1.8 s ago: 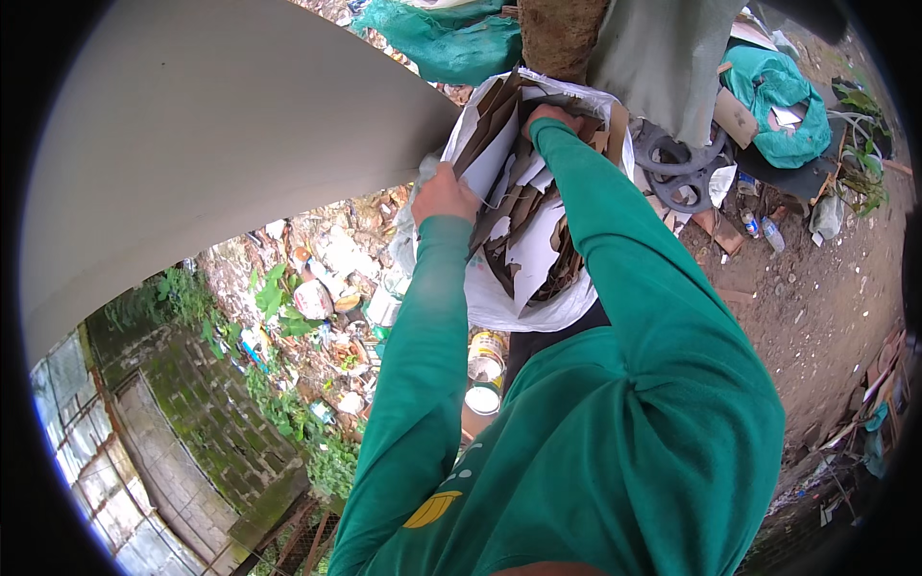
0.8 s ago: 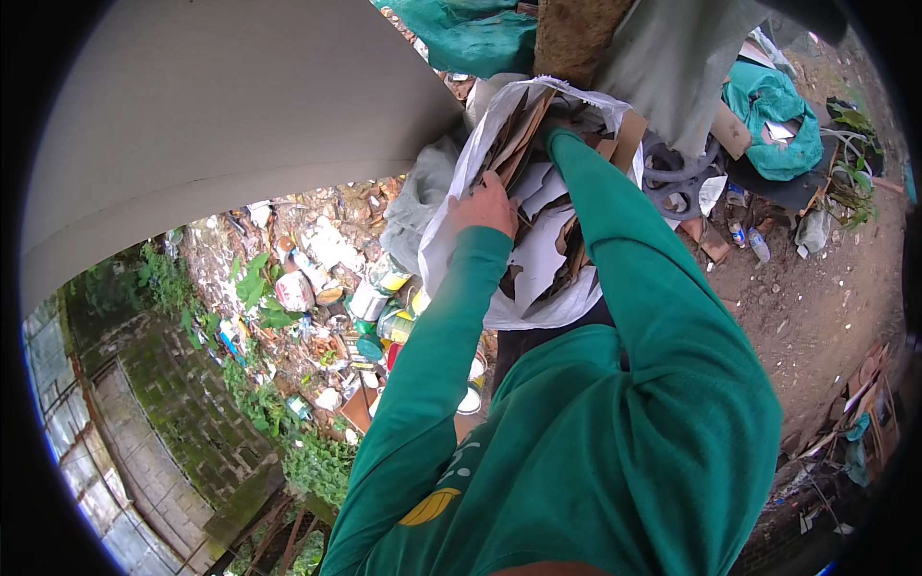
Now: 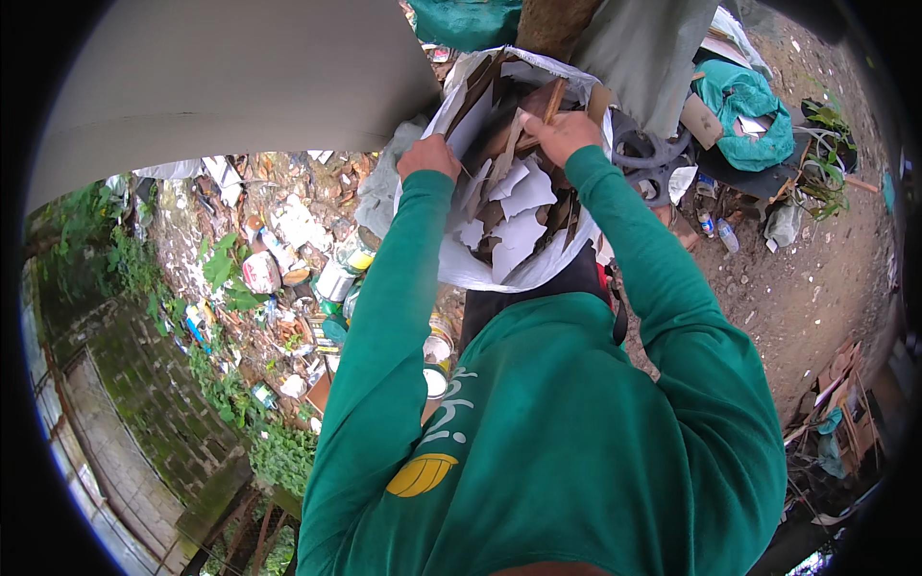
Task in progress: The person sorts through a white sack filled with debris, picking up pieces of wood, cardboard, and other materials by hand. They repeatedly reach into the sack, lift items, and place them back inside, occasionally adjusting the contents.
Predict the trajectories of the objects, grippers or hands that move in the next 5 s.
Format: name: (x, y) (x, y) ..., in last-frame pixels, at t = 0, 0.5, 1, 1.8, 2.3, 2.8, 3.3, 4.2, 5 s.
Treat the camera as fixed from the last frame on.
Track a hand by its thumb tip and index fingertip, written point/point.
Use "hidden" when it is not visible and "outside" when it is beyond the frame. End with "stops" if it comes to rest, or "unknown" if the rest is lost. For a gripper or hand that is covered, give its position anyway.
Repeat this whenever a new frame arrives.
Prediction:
white woven sack: (516, 173) (516, 168) (486, 194) (486, 194) (486, 194) (505, 177) (517, 160) (508, 171) (508, 171)
dark brown wooden board: (524, 118) (604, 72) (287, 215) (86, 145) (72, 140) hidden hidden hidden hidden
stack of brown hardboard scraps: (470, 108) (498, 106) (480, 140) (480, 140) (480, 140) (480, 140) (519, 102) (443, 106) (441, 99)
left hand: (450, 149)/(438, 151) (474, 153)/(469, 151) (363, 242)/(352, 184) (366, 333)/(365, 340) (38, 269)/(41, 246) (486, 224)/(507, 209) (509, 161)/(514, 124) (448, 131)/(459, 95) (445, 134)/(455, 93)
right hand: (525, 120)/(549, 136) (644, 64)/(663, 73) (248, 297)/(405, 300) (375, 318)/(376, 289) (464, 262)/(486, 236) (579, 229)/(579, 212) (528, 230)/(528, 213) (506, 195)/(520, 158) (511, 102)/(518, 103)

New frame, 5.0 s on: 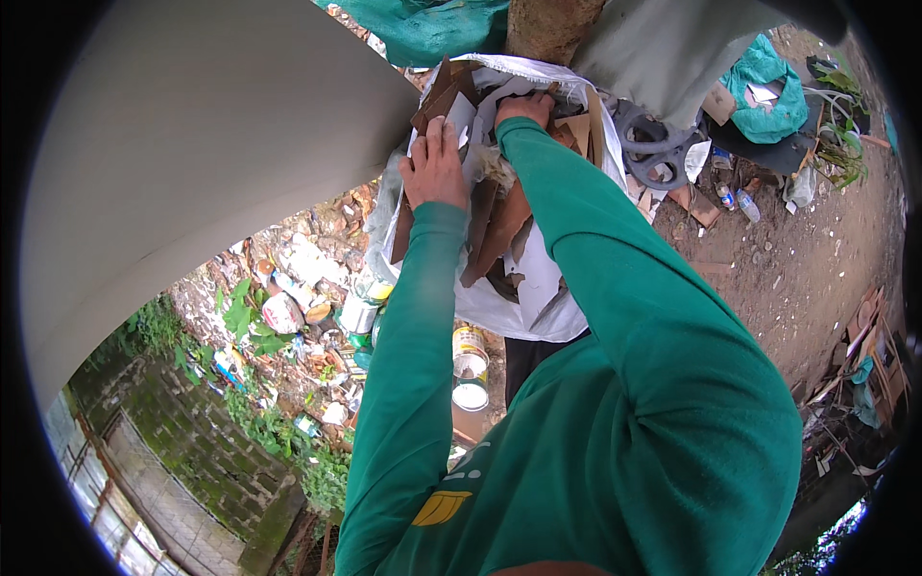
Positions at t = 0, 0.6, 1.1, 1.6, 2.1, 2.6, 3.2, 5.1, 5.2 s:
white woven sack: (516, 199) (516, 199) (516, 199) (516, 199) (516, 199) (516, 199) (516, 199) (534, 235) (540, 230)
gray-faced wooden board: hidden hidden hidden (556, 107) (623, 113) outside (328, 394) hidden hidden
stack of brown hardboard scraps: (435, 137) (449, 140) (470, 123) (474, 145) (493, 142) (503, 171) stops
left hand: (446, 171)/(449, 123) (459, 186)/(466, 146) (474, 187)/(472, 154) (477, 193)/(475, 159) (509, 204)/(508, 167) (341, 387)/(272, 372) (369, 407)/(360, 406) (574, 241)/(582, 228) (577, 250)/(579, 233)
right hand: (511, 114)/(519, 112) (513, 125)/(530, 123) (519, 123)/(535, 114) (541, 112)/(565, 113) (669, 115)/(718, 129) unknown

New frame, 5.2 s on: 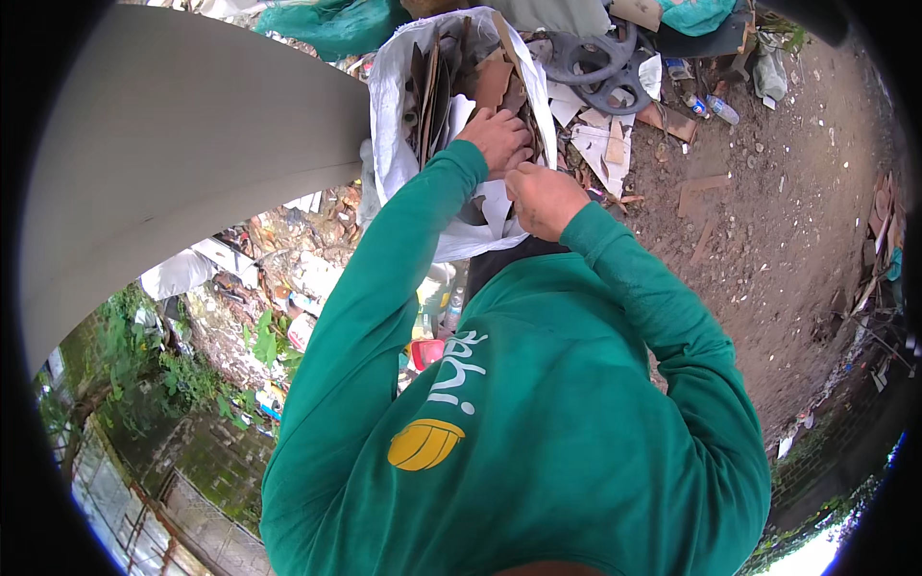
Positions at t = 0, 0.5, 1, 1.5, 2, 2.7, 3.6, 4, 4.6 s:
white woven sack: (461, 130) (466, 124) (460, 129) (460, 129) (460, 129) (460, 129) (471, 125) stops
small brown wood scrap: hidden hidden hidden hidden (494, 118) (331, 345) hidden hidden hidden
torn white-faced hardboard sheet: (493, 202) (420, 172) hidden hidden hidden hidden hidden hidden hidden
stack of brown hardboard scraps: (431, 98) (408, 88) (428, 91) (416, 112) (414, 85) (428, 113) (428, 113) (428, 113) (425, 87)
left hand: (523, 154)/(522, 140) (433, 147)/(419, 143) (449, 131)/(442, 123) (409, 144)/(406, 126) (438, 141)/(435, 126) (516, 228)/(501, 200) (480, 172)/(482, 158) (512, 158)/(517, 140) (452, 127)/(449, 106)
right hand: (525, 199)/(520, 194) (541, 213)/(541, 204) (484, 152)/(488, 148) (500, 91)/(515, 88) (506, 131)/(506, 110) (336, 351)/(327, 341) (548, 134)/(576, 129) (589, 127)/(600, 126) (512, 125)/(518, 123)

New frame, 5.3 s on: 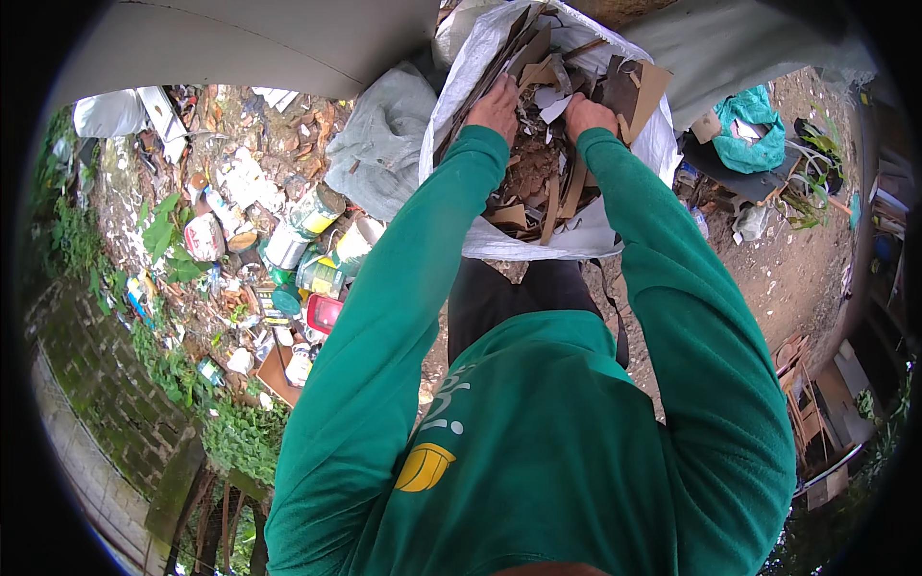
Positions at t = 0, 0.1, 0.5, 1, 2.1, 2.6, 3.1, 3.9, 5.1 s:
white woven sack: (547, 137) (547, 137) (547, 137) (547, 137) (564, 145) (547, 141) stops
broken wooden drawer with yellow foam: hidden hidden hidden hidden hidden hidden (592, 155) (609, 134) (631, 113)
stack of brown hardboard scraps: (493, 75) (492, 73) (494, 87) (508, 100) (519, 90) (506, 92) (509, 99) (492, 107) (510, 117)
left hand: (504, 116)/(509, 94) (502, 120)/(505, 98) (503, 133)/(504, 110) (556, 139)/(551, 124) (549, 134)/(532, 127) (520, 129)/(511, 117) (527, 142)/(523, 122) (521, 150)/(513, 122) (503, 221)/(483, 174)
right hand: (576, 107)/(581, 111) (572, 115)/(576, 117) (575, 132)/(578, 131) (610, 155)/(606, 144) (637, 189)/(638, 193) (582, 135)/(573, 120) (588, 137)/(587, 129) (619, 168)/(631, 154) (694, 124)/(717, 111)

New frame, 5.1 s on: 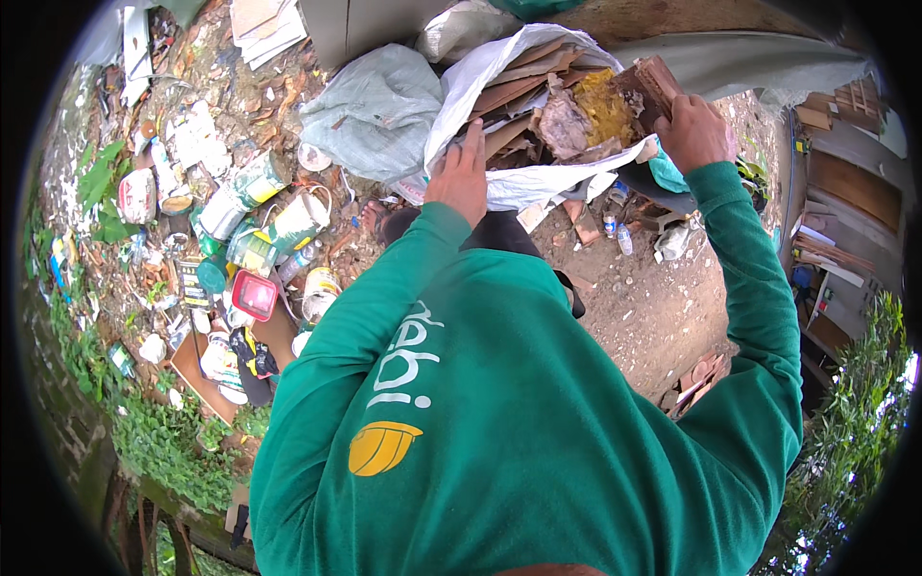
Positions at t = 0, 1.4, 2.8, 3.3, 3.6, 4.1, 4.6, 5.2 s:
white woven sack: (533, 118) (533, 125) (535, 127) (523, 133) (522, 127) (518, 133) (528, 133) (531, 129)
broken wooden drawer with yellow foam: (617, 104) (632, 103) (611, 160) (600, 200) (622, 166) (611, 151) (601, 164) (574, 142)
stack of brown hardboard scraps: (516, 86) (516, 86) (523, 75) (511, 70) (511, 64) (511, 64) (521, 71) (524, 84)
left hand: (485, 182)/(479, 133) (482, 194)/(474, 152) (471, 128)/(489, 124) (455, 114)/(473, 105) (452, 113)/(464, 106) (446, 116)/(457, 108) (448, 120)/(462, 111) (465, 147)/(482, 134)
right hand: (665, 117)/(682, 111) (685, 143)/(704, 109) (603, 192)/(669, 214) (570, 252)/(669, 268) (583, 218)/(693, 246) (579, 202)/(670, 218) (561, 209)/(656, 223) (554, 143)/(614, 192)

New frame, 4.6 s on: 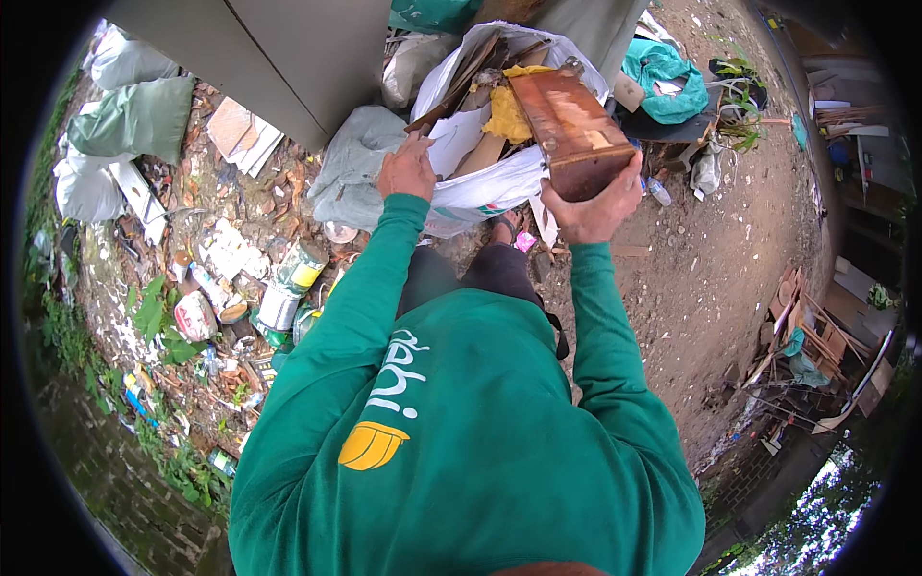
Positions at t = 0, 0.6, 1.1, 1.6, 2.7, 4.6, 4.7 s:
white woven sack: (497, 132) (496, 129) (501, 124) (524, 118) (540, 133) stops
broken wooden drawer with yellow foam: (562, 127) (532, 120) (556, 123) (562, 122) (561, 116) (610, 117) (615, 115)
torn white-faced hardboard sheet: (457, 140) (457, 140) (457, 140) (465, 134) (480, 77) (519, 114) (521, 106)
left hand: (422, 155)/(429, 142) (447, 170)/(456, 153) (436, 154)/(437, 147) (449, 145)/(437, 134) (452, 64)/(439, 67) (523, 88)/(508, 81) (520, 84)/(505, 77)
right hand: (549, 185)/(640, 154) (512, 130)/(595, 147) (561, 132)/(622, 154) (561, 121)/(620, 150) (561, 123)/(611, 159) (648, 148)/(629, 150) (654, 148)/(630, 151)

